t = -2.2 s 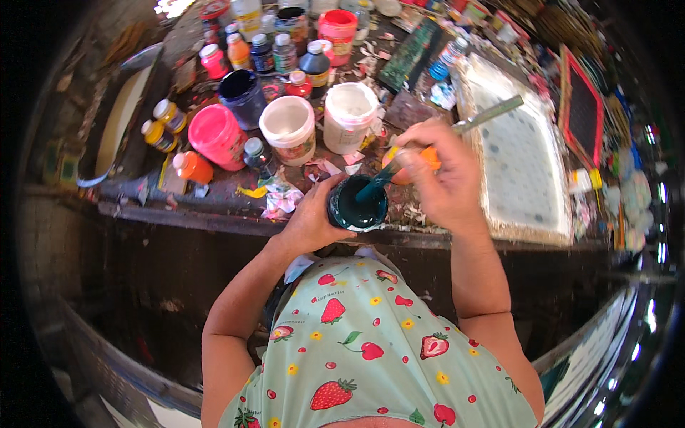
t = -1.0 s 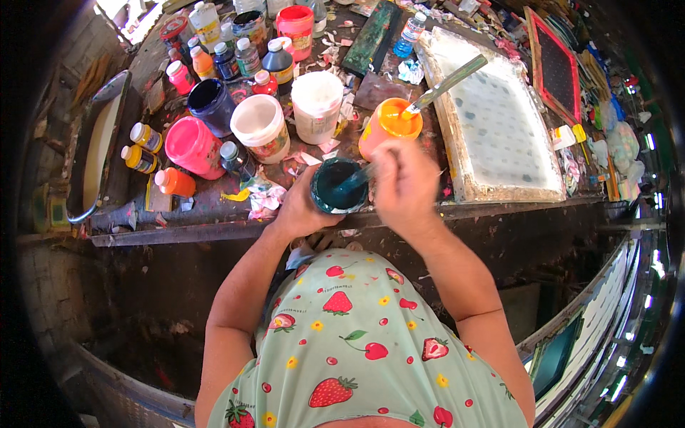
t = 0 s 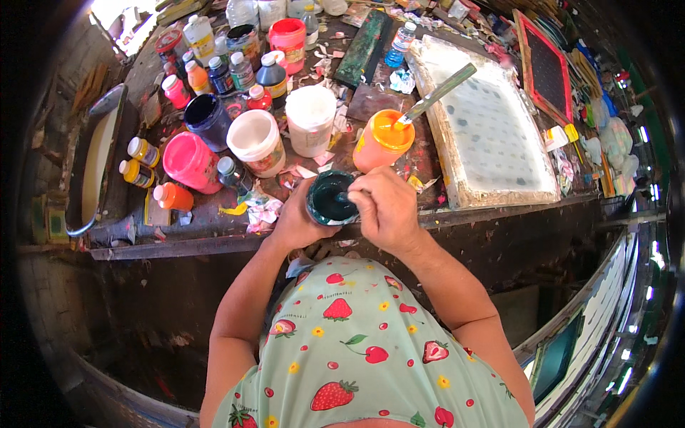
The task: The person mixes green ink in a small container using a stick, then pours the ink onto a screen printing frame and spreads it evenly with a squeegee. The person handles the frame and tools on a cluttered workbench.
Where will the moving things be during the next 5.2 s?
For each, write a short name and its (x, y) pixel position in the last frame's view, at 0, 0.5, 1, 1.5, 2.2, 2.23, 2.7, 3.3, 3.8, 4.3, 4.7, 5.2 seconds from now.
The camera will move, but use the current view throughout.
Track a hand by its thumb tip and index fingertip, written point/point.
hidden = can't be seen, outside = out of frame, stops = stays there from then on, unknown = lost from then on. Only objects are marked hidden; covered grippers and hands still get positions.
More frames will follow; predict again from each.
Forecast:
jar of dark green ink: (333, 198) (304, 189) (339, 195) (438, 248) (518, 276) (521, 276) (552, 267) (572, 260) (573, 270) (577, 269) (582, 275) (578, 289)
green-coated stirring stick: (346, 198) (306, 169) (369, 187) (448, 212) (543, 247) (545, 248) (562, 252) (585, 246) (585, 258) (586, 262) (587, 275) (610, 290)
left hand: (336, 229)/(324, 181) (321, 219)/(315, 176) (346, 200)/(361, 183) (445, 265)/(449, 240) (505, 293)/(526, 269) (508, 293)/(528, 270) (539, 281)/(554, 269) (563, 270)/(575, 260) (566, 278)/(575, 270) (571, 275)/(579, 271) (575, 282)/(581, 280) (572, 289)/(583, 284)
right hand: (352, 188)/(356, 184) (353, 213)/(378, 175) (421, 322)/(428, 318) (470, 355)/(478, 350) (499, 373)/(508, 369) (502, 373)/(510, 369) (536, 358)/(542, 355) (566, 351)/(571, 349) (570, 347)/(575, 345) (573, 342)/(579, 340) (599, 327)/(603, 326) (615, 296)/(614, 290)

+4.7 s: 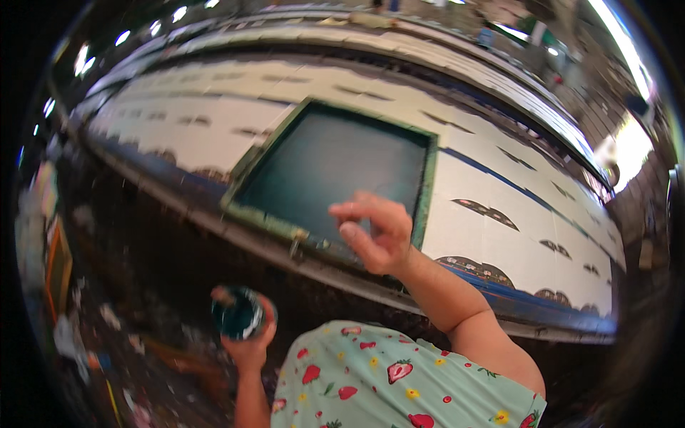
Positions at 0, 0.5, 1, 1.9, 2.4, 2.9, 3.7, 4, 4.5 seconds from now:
jar of dark green ink: (241, 314) (276, 307) (282, 308) (276, 310) (272, 313) (279, 319) stops
green-coated stirring stick: (223, 296) (248, 315) (250, 333) (253, 335) (252, 335) (251, 336) (252, 336) (255, 331) (249, 349)
left hand: (273, 324)/(245, 299) (297, 323)/(255, 304) (299, 324)/(257, 304) (294, 326)/(253, 307) (291, 325)/(250, 307) (294, 330)/(254, 311) stops
right hand: (343, 228)/(332, 213) (237, 278)/(218, 281) (236, 279)/(214, 290) (245, 303)/(227, 315) (244, 303)/(222, 301) (241, 264)/(220, 263) (253, 264)/(228, 263) (256, 252)/(230, 254) (262, 310)/(228, 311)

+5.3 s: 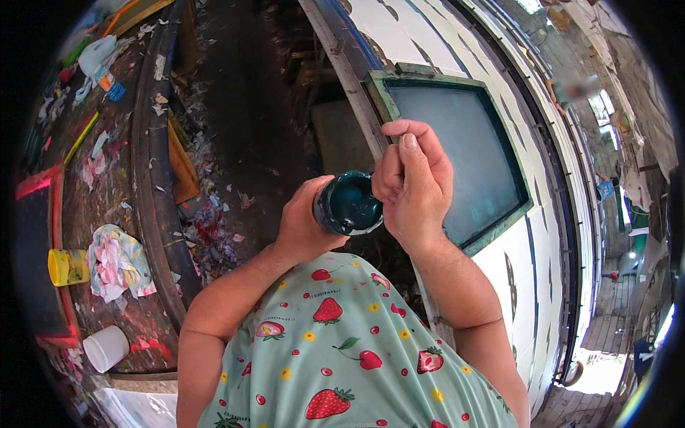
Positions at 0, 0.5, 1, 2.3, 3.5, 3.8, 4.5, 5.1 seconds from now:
jar of dark green ink: (349, 203) (351, 207) (349, 208) (345, 196) (306, 170) (345, 141) (419, 104) (453, 120)
green-coated stirring stick: (370, 199) (370, 208) (362, 204) (355, 182) (344, 166) (410, 127) (466, 105) (485, 122)
left hand: (348, 231)/(335, 178) (348, 231)/(343, 183) (345, 233)/(337, 184) (341, 218)/(336, 167) (309, 199)/(297, 141) (334, 162)/(334, 106) (401, 111)/(427, 78) (434, 113)/(469, 105)
right hand: (410, 132)/(385, 128) (408, 185)/(390, 174) (403, 171)/(383, 164) (410, 165)/(387, 161) (355, 180)/(368, 162) (464, 149)/(462, 132) (493, 135)/(501, 133) (495, 148)/(500, 143)

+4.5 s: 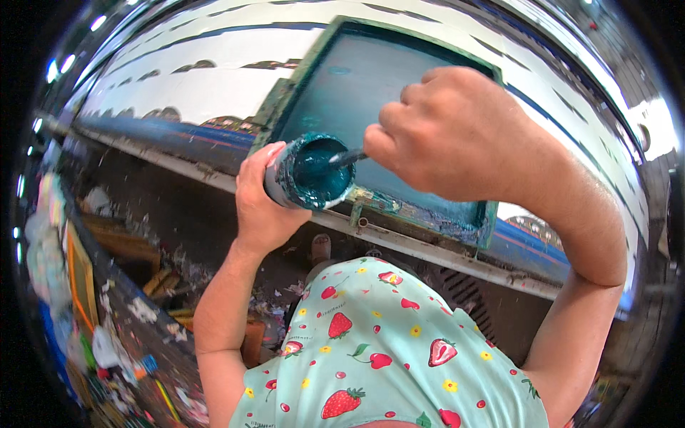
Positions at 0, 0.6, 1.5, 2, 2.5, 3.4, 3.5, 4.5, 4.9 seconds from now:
jar of dark green ink: (309, 172) (355, 131) (453, 169) (455, 171) (376, 144) (275, 127) (278, 126) (448, 166) (458, 172)
green-coated stirring stick: (345, 158) (386, 131) (500, 189) (502, 202) (429, 172) (304, 148) (307, 146) (486, 213) (494, 219)
left hand: (306, 193)/(282, 146) (333, 142)/(351, 98) (423, 168)/(458, 140) (430, 164)/(467, 143) (347, 139)/(382, 113) (255, 123)/(277, 98) (257, 123)/(279, 98) (423, 153)/(461, 139) (431, 154)/(473, 146)
right hand: (412, 147)/(419, 139) (429, 157)/(429, 144) (519, 212)/(521, 207) (524, 230)/(525, 221) (464, 205)/(461, 188) (323, 165)/(319, 148) (326, 163)/(322, 147) (506, 248)/(507, 229) (516, 252)/(516, 235)

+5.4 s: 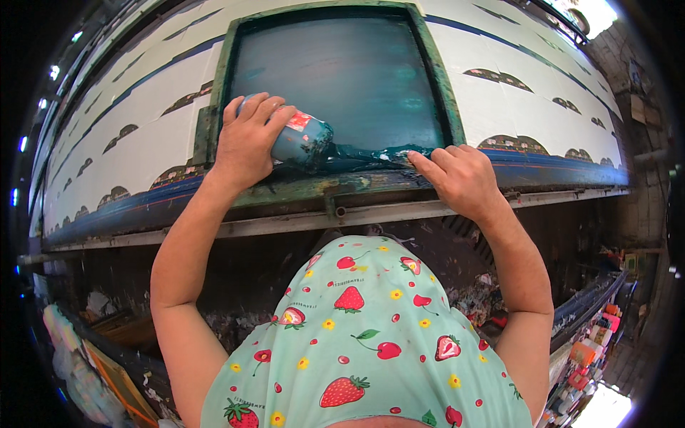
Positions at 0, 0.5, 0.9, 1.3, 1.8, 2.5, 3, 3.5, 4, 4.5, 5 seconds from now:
jar of dark green ink: (298, 137) (247, 144) (268, 136) (285, 117) (279, 119) (504, 150) (606, 248) (618, 267) (622, 299) (611, 332) (602, 335)
green-coated stirring stick: (377, 156) (318, 159) (321, 155) (325, 166) (299, 149) (587, 129) (642, 255) (637, 281) (633, 310) (618, 342) (608, 346)
left hand: (267, 142)/(292, 108) (240, 155)/(233, 121) (263, 140)/(252, 108) (275, 125)/(268, 90) (266, 139)/(268, 96) (438, 187)/(452, 135) (566, 242)/(578, 214) (591, 259)/(603, 242) (597, 296)/(606, 289) (593, 329)/(602, 325) (584, 323)/(593, 327)
right hand: (430, 170)/(415, 155) (424, 170)/(421, 156) (426, 177)/(425, 161) (421, 191)/(422, 178) (428, 170)/(427, 153) (532, 221)/(546, 205) (566, 293)/(573, 288) (565, 305)/(568, 302) (573, 317)/(575, 315) (574, 351)/(581, 353) (567, 379)/(570, 381)

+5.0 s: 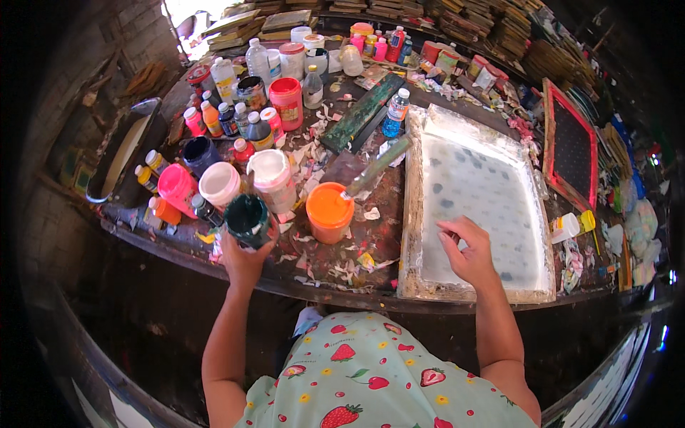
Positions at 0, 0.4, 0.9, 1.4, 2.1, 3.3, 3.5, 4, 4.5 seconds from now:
green-stained squeegee: (364, 113) (364, 113) (362, 111) (365, 111) (348, 49) (392, 14) (422, 16) (583, 102) (608, 256)
left hand: (266, 246)/(239, 221) (236, 252)/(229, 233) (243, 255)/(230, 248) (250, 259)/(233, 249) (238, 260)/(230, 242) (237, 260)/(228, 240) (239, 258)/(230, 239) (238, 262)/(235, 259) (360, 284)/(367, 288)
right hand: (442, 237)/(438, 225) (390, 170)/(386, 164) (351, 129)/(338, 118) (354, 118)/(353, 119) (357, 56)/(352, 36) outside outside unknown

